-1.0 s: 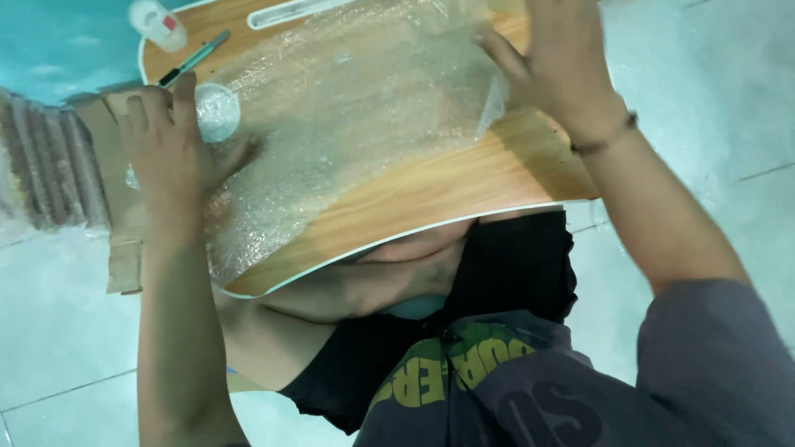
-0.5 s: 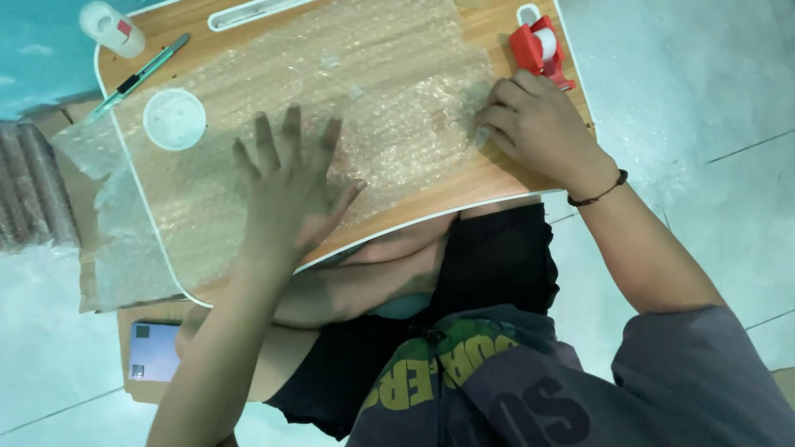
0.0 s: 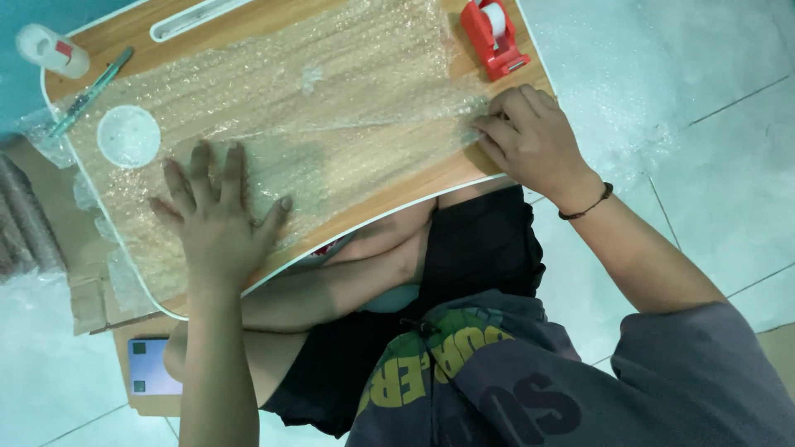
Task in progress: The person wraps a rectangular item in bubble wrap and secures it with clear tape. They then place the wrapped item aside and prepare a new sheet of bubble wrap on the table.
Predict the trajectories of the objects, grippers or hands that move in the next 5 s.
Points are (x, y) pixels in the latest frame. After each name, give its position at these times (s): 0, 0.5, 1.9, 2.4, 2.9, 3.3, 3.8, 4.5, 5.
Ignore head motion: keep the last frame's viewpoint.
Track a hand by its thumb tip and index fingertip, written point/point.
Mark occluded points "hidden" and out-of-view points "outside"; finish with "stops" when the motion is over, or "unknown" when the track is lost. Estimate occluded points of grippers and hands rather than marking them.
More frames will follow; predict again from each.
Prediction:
left hand: (290, 204)/(236, 148) (291, 215)/(234, 153) (471, 119)/(456, 120) (483, 118)/(456, 86) (440, 165)/(392, 101) (399, 173)/(342, 112) (267, 194)/(208, 171) (261, 186)/(203, 163) (262, 187)/(203, 165)
right hand: (482, 130)/(478, 121) (484, 135)/(489, 117) (513, 120)/(519, 106) (532, 125)/(510, 107) (495, 124)/(484, 107) (462, 148)/(454, 116) (405, 106)/(397, 73) outside outside

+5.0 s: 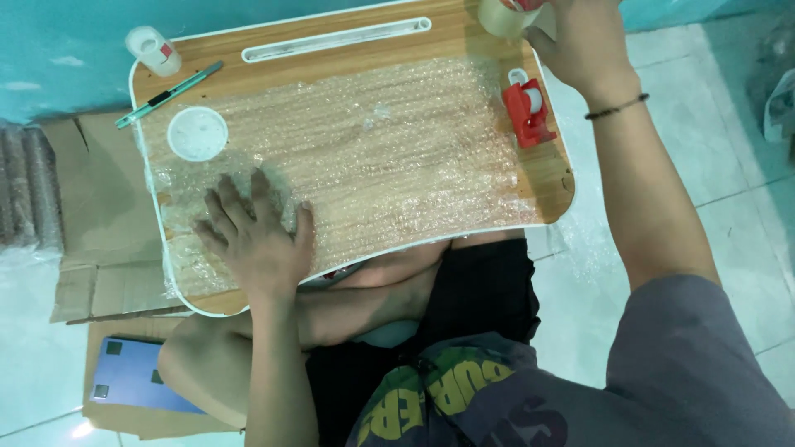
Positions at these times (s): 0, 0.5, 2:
roll of packing tape: (507, 15) (515, 29) hidden
right hand: (536, 34)/outside (448, 186)/(449, 140) (480, 32)/(484, 25)

